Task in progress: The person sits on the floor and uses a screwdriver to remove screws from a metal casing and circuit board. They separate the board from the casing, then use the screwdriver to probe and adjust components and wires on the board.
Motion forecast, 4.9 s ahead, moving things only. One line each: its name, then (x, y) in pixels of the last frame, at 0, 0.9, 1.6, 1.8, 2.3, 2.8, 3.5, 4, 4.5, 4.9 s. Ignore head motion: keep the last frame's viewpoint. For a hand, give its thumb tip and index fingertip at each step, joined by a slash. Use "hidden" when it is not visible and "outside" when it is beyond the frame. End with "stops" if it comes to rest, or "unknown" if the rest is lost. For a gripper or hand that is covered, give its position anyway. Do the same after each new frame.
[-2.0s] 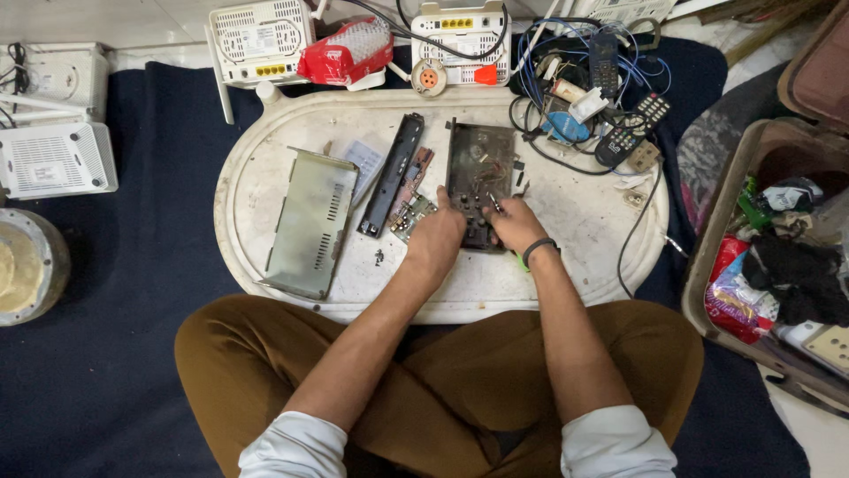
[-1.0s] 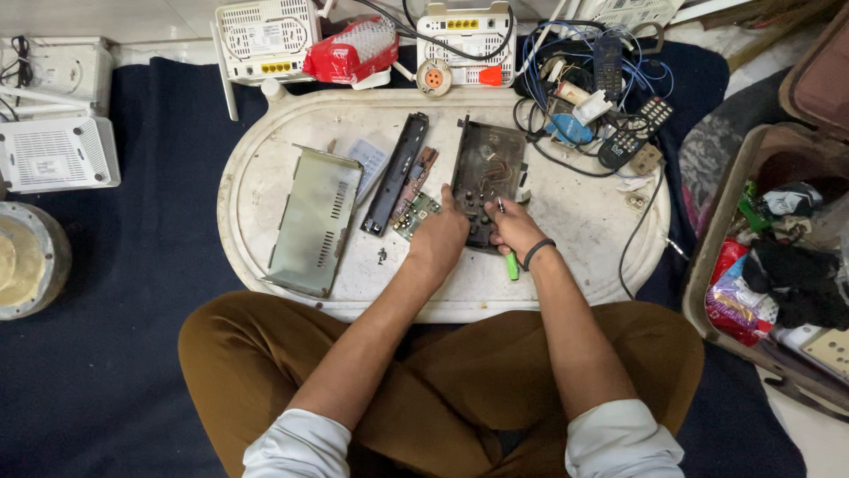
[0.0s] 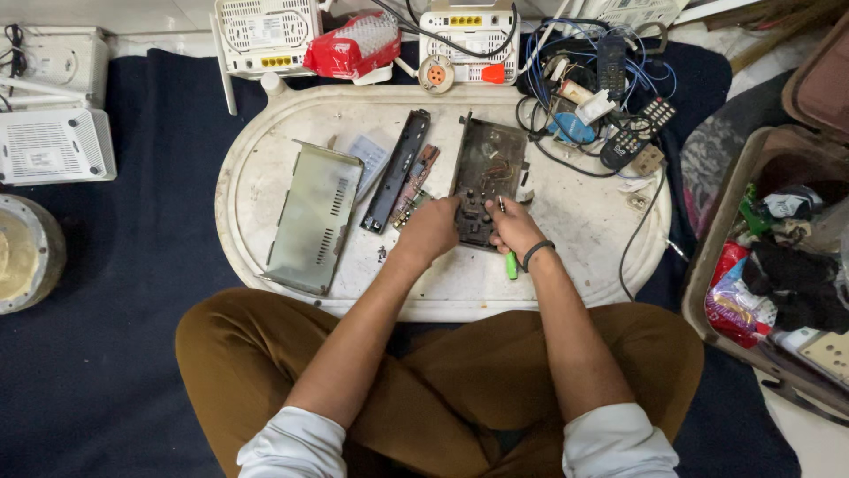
green-handled screwdriver: (507, 238) (510, 233) (514, 221) (509, 215) (492, 223) (491, 242) (490, 242) (488, 242) (484, 242) (496, 219)
left hand: (447, 224)/(457, 209) (452, 214)/(449, 197) (449, 224)/(449, 208) (452, 229)/(447, 195) (454, 227)/(461, 197) stops
right hand: (487, 203)/(491, 217) (479, 211)/(490, 200) (483, 212)/(494, 205) (480, 209)/(495, 197) (483, 222)/(480, 204) (479, 244)/(481, 238) (481, 241)/(480, 241) (478, 244)/(480, 242) (475, 244)/(478, 238) (476, 223)/(498, 198)

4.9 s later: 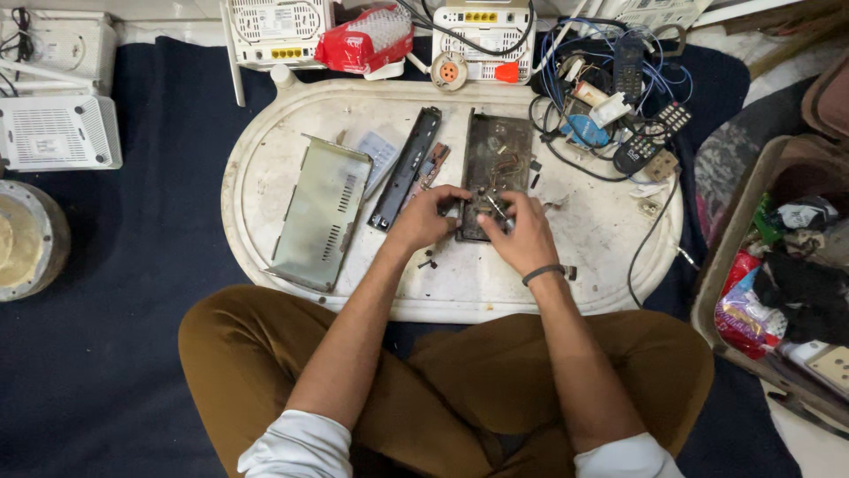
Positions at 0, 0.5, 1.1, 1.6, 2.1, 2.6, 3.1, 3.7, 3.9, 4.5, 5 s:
left hand: (460, 225)/(468, 196) (460, 225)/(467, 197) (459, 224)/(465, 197) (459, 225)/(466, 197) (458, 237)/(467, 196) (464, 237)/(461, 192) (456, 227)/(461, 188) (455, 229)/(462, 186) (454, 234)/(461, 188) (458, 227)/(465, 180) (463, 218)/(458, 195)
right hand: (483, 220)/(506, 195) (486, 225)/(509, 214) (483, 226)/(508, 209) (484, 225)/(506, 208) (483, 223)/(506, 205) stops

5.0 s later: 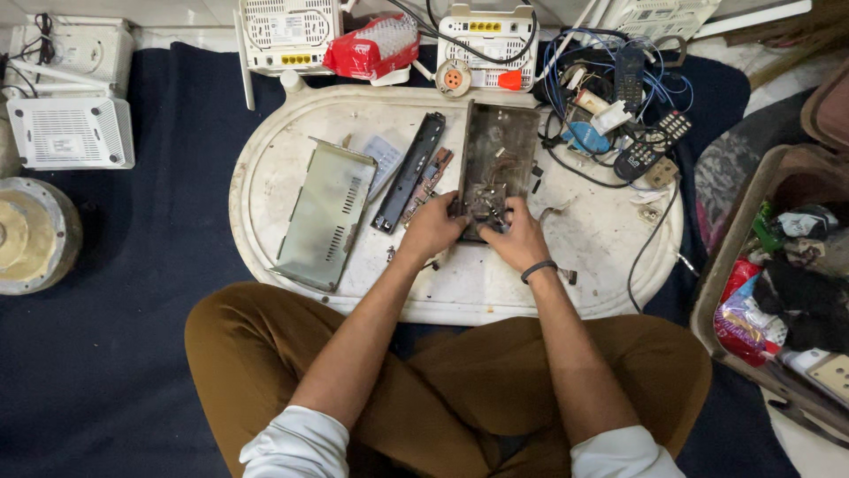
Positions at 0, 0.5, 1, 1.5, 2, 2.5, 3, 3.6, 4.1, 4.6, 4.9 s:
dark metal casing tray: (497, 171) (502, 170) (498, 174) (499, 176) (501, 175) (493, 167) (504, 171) (505, 175) (504, 179) (503, 178) (493, 195)
green-handled screwdriver: (505, 220) (516, 213) (515, 224) (512, 217) (516, 216) (524, 208) (526, 208) (520, 211) (518, 211) (528, 208) (514, 214)
dusty circuit board with wires: (487, 206) (487, 208) (483, 213) (483, 215) (483, 216) (482, 210) (487, 213) (489, 216) (489, 218) (491, 221) (486, 226)
left hand: (466, 222)/(461, 200) (473, 200)/(470, 192) (457, 186)/(462, 188) (461, 190)/(464, 192) (459, 188)/(465, 189) (452, 185)/(457, 181) (464, 190)/(461, 185) (466, 190)/(463, 189) (468, 195)/(460, 193) (475, 198)/(458, 183) (480, 215)/(448, 170)
right hand: (482, 227)/(504, 206) (498, 199)/(501, 197) (497, 200)/(495, 204) (487, 207)/(499, 205) (497, 205)/(499, 203) (502, 201)/(510, 185) (503, 198)/(512, 186) (505, 197)/(515, 200) (503, 202)/(514, 204) (505, 200)/(512, 201) (495, 207)/(503, 205)

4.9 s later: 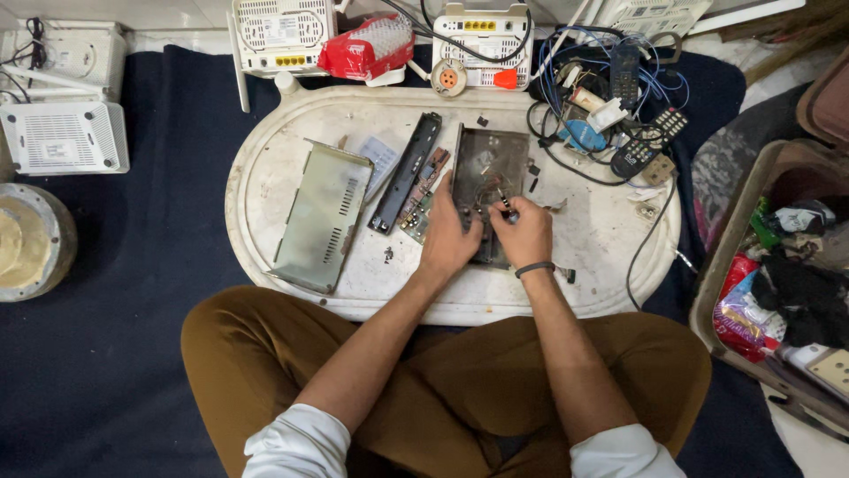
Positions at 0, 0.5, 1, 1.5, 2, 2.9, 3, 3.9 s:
left hand: (477, 215)/(444, 170) (477, 224)/(476, 201) (475, 234)/(494, 207) (475, 232)/(488, 210) (476, 229)/(483, 214) stops
right hand: (492, 207)/(500, 204) (500, 214)/(495, 207) (492, 222)/(502, 200) (489, 229)/(498, 206) stops

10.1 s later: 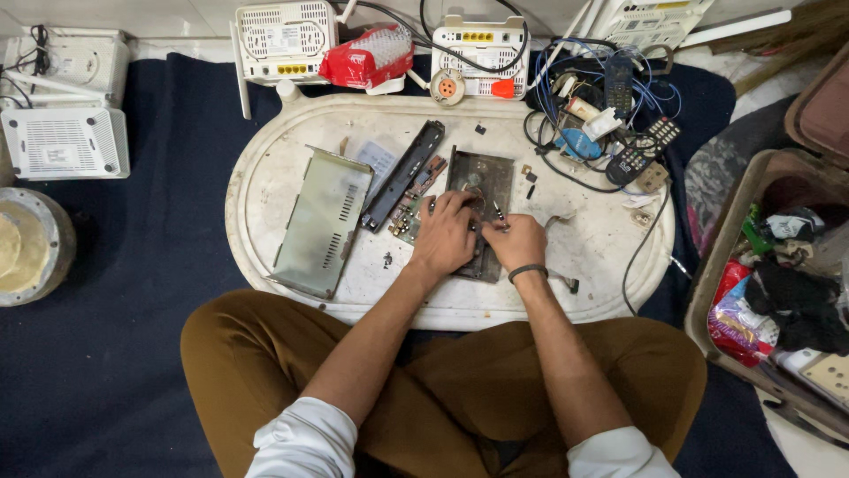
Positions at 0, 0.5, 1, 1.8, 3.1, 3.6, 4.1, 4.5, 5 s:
dark metal casing tray: (478, 215) (478, 213) (480, 212) (482, 205) (485, 199) stops
green-handled screwdriver: (504, 223) (507, 224) (505, 237) (514, 242) (526, 231) (523, 231) (522, 231) (520, 231) (536, 227)
dusty circuit board with wires: (479, 246) (478, 245) (478, 244) (481, 235) (492, 232) (494, 232) (494, 230) (492, 228) (506, 214)
left hand: (470, 233)/(473, 219) (468, 232)/(472, 219) (465, 227)/(478, 215) (456, 220)/(459, 198) (470, 239)/(484, 198) (472, 264)/(483, 190) (471, 260)/(472, 181) (475, 251)/(440, 183) (478, 240)/(443, 185)
right hand: (484, 226)/(494, 228) (486, 224)/(489, 233) (478, 222)/(484, 232) (494, 215)/(496, 222) (511, 209)/(514, 217) (508, 211)/(509, 217) (509, 206)/(507, 215) (507, 205)/(505, 216) (531, 191)/(529, 200)

